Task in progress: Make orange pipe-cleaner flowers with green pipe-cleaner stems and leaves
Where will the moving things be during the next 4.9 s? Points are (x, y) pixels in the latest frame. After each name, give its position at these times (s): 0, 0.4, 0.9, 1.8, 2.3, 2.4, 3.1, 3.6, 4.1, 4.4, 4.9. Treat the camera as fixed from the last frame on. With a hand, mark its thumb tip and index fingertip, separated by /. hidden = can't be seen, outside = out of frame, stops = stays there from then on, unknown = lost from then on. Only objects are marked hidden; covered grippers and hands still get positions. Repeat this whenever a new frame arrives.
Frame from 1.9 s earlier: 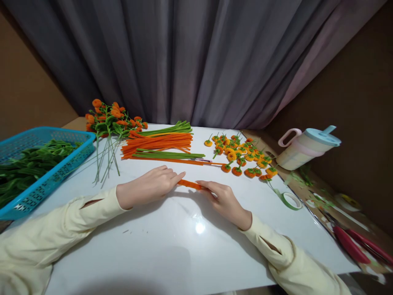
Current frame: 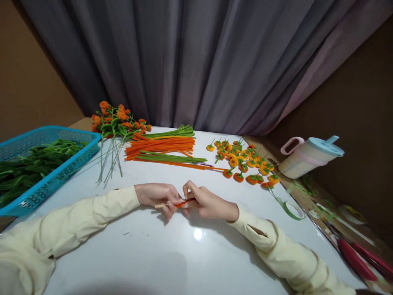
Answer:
coiled orange pipe cleaner: (180, 204) (178, 210) (176, 215) (180, 212) (178, 213) (179, 213) (178, 214) (177, 215) (179, 211) (180, 209) (181, 208)
thin wooden stick: (175, 204) (173, 209) (173, 215) (175, 213) (175, 213) (175, 213) (176, 213) (176, 213) (176, 211) stops
left hand: (186, 204)/(183, 213) (186, 208)/(180, 218) (190, 215)/(173, 217) (187, 213)/(175, 215) (186, 214)/(174, 215) (185, 214)/(175, 215) (186, 213)/(175, 217) (187, 214)/(175, 219) (186, 211)/(181, 218) stops
right hand: (188, 206)/(188, 198) (179, 208)/(188, 200) (181, 216)/(188, 205) (182, 213)/(188, 204) (182, 213)/(189, 204) (182, 213)/(190, 203) (182, 214)/(191, 204) (179, 215)/(188, 207) (185, 210)/(187, 207) stops

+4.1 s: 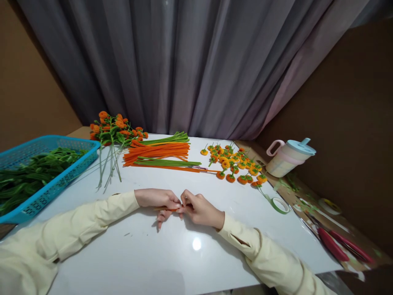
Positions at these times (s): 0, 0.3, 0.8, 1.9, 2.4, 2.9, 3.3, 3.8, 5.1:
coiled orange pipe cleaner: (177, 210) (178, 209) (179, 208) (181, 209) (182, 209) (183, 202) (184, 197) (185, 191) hidden
thin wooden stick: (174, 211) (174, 209) (174, 209) (174, 209) (174, 209) (174, 209) (174, 209) hidden (182, 203)
left hand: (183, 209)/(179, 217) (182, 210)/(176, 214) (183, 212)/(176, 216) (182, 214)/(176, 219) (181, 213)/(176, 219) (179, 214)/(173, 218) (182, 215)/(167, 213) (176, 191)/(181, 191) (183, 233)/(186, 207)
right hand: (182, 210)/(184, 206) (183, 211)/(185, 207) (182, 210)/(184, 209) (176, 215)/(182, 208) (177, 214)/(183, 208) (181, 214)/(178, 210) (185, 215)/(177, 209) (184, 194)/(181, 191) (182, 228)/(181, 193)

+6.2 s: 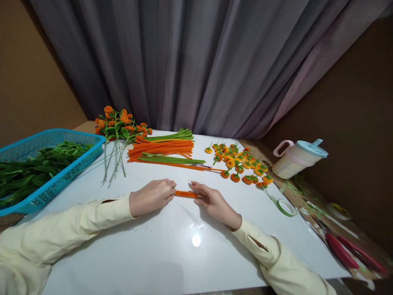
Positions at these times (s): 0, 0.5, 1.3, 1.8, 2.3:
thin wooden stick: (189, 194) (196, 194) (192, 198) (192, 208) (206, 210)
right hand: (196, 200)/(191, 189) (198, 195)/(197, 198) (196, 199)/(194, 202) (196, 207)/(194, 212) (225, 209)/(224, 216)

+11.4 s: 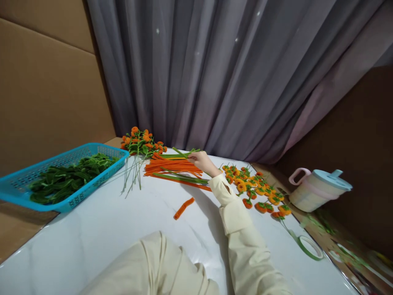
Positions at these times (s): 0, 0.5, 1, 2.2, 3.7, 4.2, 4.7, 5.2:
coiled orange pipe cleaner: (184, 207) (184, 207) (184, 207) (196, 184) (205, 194) (209, 205) (205, 194) (209, 203)
green pipe cleaner: (182, 156) (212, 163) (234, 137) (222, 248) (209, 229) (210, 227) stops
right hand: (189, 159)/(186, 160) (208, 153)/(206, 151) (236, 131)/(240, 129) (216, 236)/(213, 239) (208, 232)/(203, 240) (209, 232)/(204, 235) (203, 234)/(197, 245) (205, 233)/(199, 241)

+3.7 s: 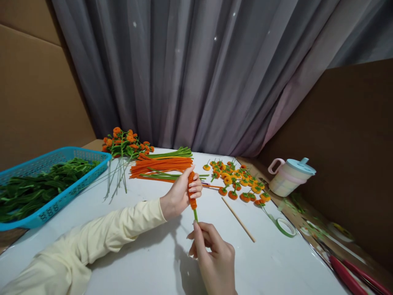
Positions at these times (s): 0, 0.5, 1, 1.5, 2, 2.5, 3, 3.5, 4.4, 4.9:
coiled orange pipe cleaner: (192, 190) (196, 201) (191, 190) (196, 199) (193, 200) (193, 197) (193, 199) (197, 202) (193, 185) (191, 185)
green pipe cleaner: (197, 224) (198, 222) (193, 221) (195, 221) (193, 222) (192, 221) (192, 222) (191, 223) (188, 225) (188, 226)
left hand: (194, 161)/(194, 178) (198, 170)/(197, 189) (194, 163)/(192, 179) (200, 172)/(197, 188) (196, 177)/(196, 187) (195, 176)/(195, 186) (196, 178)/(195, 187) (198, 172)/(201, 189) (199, 164)/(197, 180) (197, 164)/(195, 178)
right hand: (196, 227)/(192, 235) (197, 226)/(193, 230) (191, 229)/(186, 240) (193, 228)/(188, 237) (190, 231)/(186, 240) (191, 230)/(185, 237) (191, 229)/(183, 238) (194, 228)/(187, 235) (186, 230)/(184, 242) (185, 232)/(183, 251)

